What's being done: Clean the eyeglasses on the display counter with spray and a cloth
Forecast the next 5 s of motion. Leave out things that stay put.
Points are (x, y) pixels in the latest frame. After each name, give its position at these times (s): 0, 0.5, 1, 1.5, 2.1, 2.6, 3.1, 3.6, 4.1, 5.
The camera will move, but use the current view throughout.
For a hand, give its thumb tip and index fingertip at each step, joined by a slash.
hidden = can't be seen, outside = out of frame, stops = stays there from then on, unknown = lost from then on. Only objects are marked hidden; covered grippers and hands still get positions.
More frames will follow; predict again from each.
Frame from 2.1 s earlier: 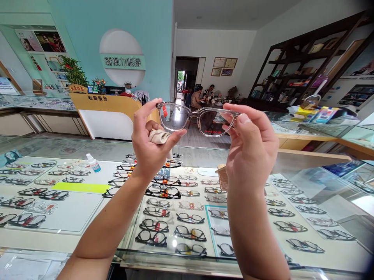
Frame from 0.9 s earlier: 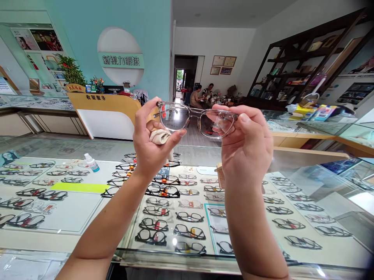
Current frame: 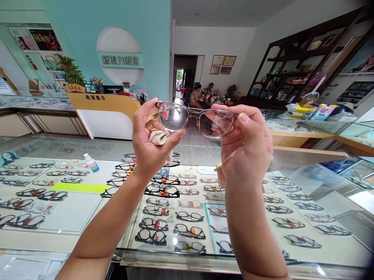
clear-framed eyeglasses: (195, 119) (196, 120) (196, 120) (196, 120) (191, 122) (190, 134) (188, 142) (189, 139) (200, 137) (196, 142)
beige cleaning cloth: (158, 138) (159, 139) (160, 139) (160, 139) (159, 140) (160, 143) (160, 146) (159, 145) (159, 152) (159, 150)
left hand: (187, 141)/(156, 100) (188, 141)/(158, 103) (187, 138)/(160, 104) (186, 140)/(163, 101) (187, 145)/(161, 102) (188, 153)/(175, 103) (185, 156)/(182, 110) (185, 153)/(178, 103) (178, 143)/(174, 102) (181, 138)/(170, 110)
right hand: (242, 113)/(229, 113) (241, 112)/(230, 114) (241, 111)/(230, 114) (237, 112)/(228, 115) (228, 114)/(219, 118) (202, 128)/(196, 130) (192, 140)/(190, 148) (192, 136)/(189, 144) (201, 131)/(199, 141) (199, 137)/(199, 150)

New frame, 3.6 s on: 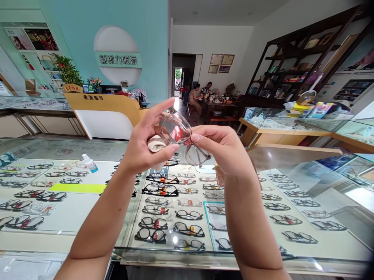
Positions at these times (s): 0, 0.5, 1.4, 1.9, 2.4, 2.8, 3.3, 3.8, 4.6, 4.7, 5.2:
clear-framed eyeglasses: (185, 138) (196, 136) (192, 141) (201, 131) (195, 127) (189, 126) (181, 119) (178, 139) (163, 171) stops
left hand: (182, 152)/(174, 103) (175, 142)/(170, 101) (177, 138)/(167, 110) (175, 130)/(164, 110) (181, 134)/(167, 123) (189, 137)/(181, 136) (189, 130)/(184, 133) (173, 139)/(169, 141) (164, 168)/(164, 166) stops
right hand: (188, 136)/(186, 143) (197, 130)/(196, 140) (195, 136)/(196, 149) (203, 123)/(200, 135) (200, 124)/(197, 133) (196, 125)/(192, 131) (184, 131)/(178, 128) (202, 125)/(196, 136) (198, 126)/(195, 138) stops

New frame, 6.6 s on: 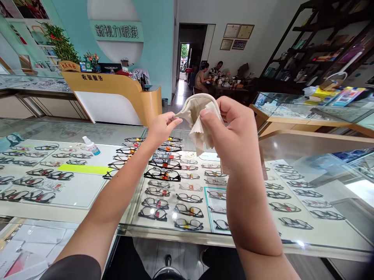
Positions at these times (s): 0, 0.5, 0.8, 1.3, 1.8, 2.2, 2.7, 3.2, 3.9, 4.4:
clear-framed eyeglasses: (164, 156) (164, 156) (164, 156) (164, 156) (164, 156) (164, 156) (165, 154) (168, 152) (171, 148) (173, 147)
beige cleaning cloth: (199, 117) (201, 119) (201, 119) (209, 128) (206, 133) (216, 124) (220, 126) (220, 126) (218, 127) (216, 128)
black eyeglasses with an orange tag: (171, 149) (171, 148) (171, 146) (176, 121) (187, 104) (203, 102) (207, 103) (207, 103) (205, 104) (204, 105)
left hand: (182, 119)/(176, 126) (169, 147)/(169, 145) (168, 145)/(168, 146) (173, 122)/(171, 124) (186, 103)/(180, 110) (177, 119)/(180, 122) (162, 160)/(164, 157) (163, 159)/(165, 155) (167, 151)/(166, 152) (167, 154)/(166, 155)
right hand: (200, 107)/(210, 125) (202, 108)/(212, 125) (201, 109)/(213, 127) (207, 113)/(214, 124) (182, 108)/(196, 122) (199, 101)/(212, 120) (204, 97)/(214, 119) (202, 99)/(215, 120) (199, 102)/(213, 122) (195, 105)/(210, 123)

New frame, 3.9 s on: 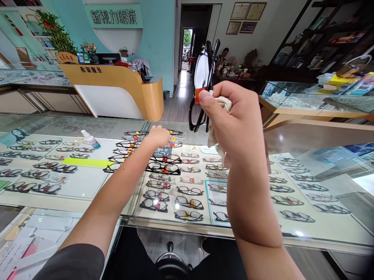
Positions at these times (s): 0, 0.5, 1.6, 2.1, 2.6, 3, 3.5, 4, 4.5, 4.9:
beige cleaning cloth: (218, 117) (216, 118) (214, 118) (217, 119) (215, 124) (208, 124) (209, 121) (211, 120) (214, 120) (213, 125)
left hand: (167, 145)/(166, 146) (167, 147)/(167, 148) (166, 147)/(168, 146) (173, 129)/(179, 132) (176, 80)/(175, 97) (184, 93)/(177, 99) (181, 95)/(178, 99) (188, 100)/(186, 98) (183, 88)/(177, 90) (146, 72)/(147, 77)
right hand: (197, 87)/(213, 112) (193, 92)/(210, 113) (191, 93)/(207, 113) (194, 89)/(210, 113) (194, 85)/(201, 110) (186, 92)/(193, 112) (191, 97)/(189, 104) (200, 100)/(190, 101) (204, 98)/(204, 105) (202, 94)/(201, 98)

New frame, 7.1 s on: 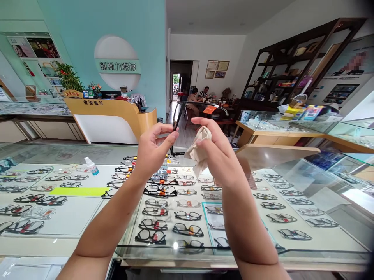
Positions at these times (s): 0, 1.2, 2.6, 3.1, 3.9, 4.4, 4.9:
beige cleaning cloth: hidden (189, 143) (171, 143) (72, 184) (70, 176) hidden hidden
black eyeglasses with an orange tag: (180, 124) (191, 137) (196, 150) (195, 154) (194, 155) (193, 155) (180, 163)
small spray bottle: (92, 166) (92, 166) (92, 166) (92, 166) (89, 167) (101, 155) (146, 169)
left hand: (181, 132)/(176, 133) (193, 145)/(191, 143) (170, 147)/(171, 142) (67, 172)/(54, 174) (101, 166)/(86, 166) (114, 156)/(110, 153) (145, 152)/(151, 172)

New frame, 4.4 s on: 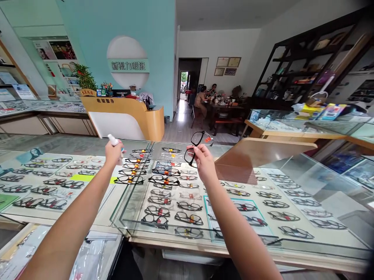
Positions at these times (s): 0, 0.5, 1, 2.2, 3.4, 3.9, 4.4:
beige cleaning cloth: hidden hidden hidden hidden hidden (147, 152) (160, 160)
black eyeglasses with an orange tag: (195, 148) (184, 154) (171, 162) (182, 156) (182, 155) (185, 153) (182, 156)
small spray bottle: (116, 145) (154, 156) (158, 160) (123, 146) (118, 153) stops
left hand: (125, 147)/(122, 144) (153, 143)/(157, 161) (159, 149)/(161, 164) (125, 145)/(123, 145) (110, 151)/(97, 145) (150, 147)/(146, 140) (166, 152)/(161, 159)
right hand: (194, 146)/(197, 151) (181, 153)/(184, 157) (169, 162)/(173, 167) (180, 153)/(184, 159) (181, 153)/(184, 159) (183, 151)/(186, 158) (179, 154)/(183, 160)

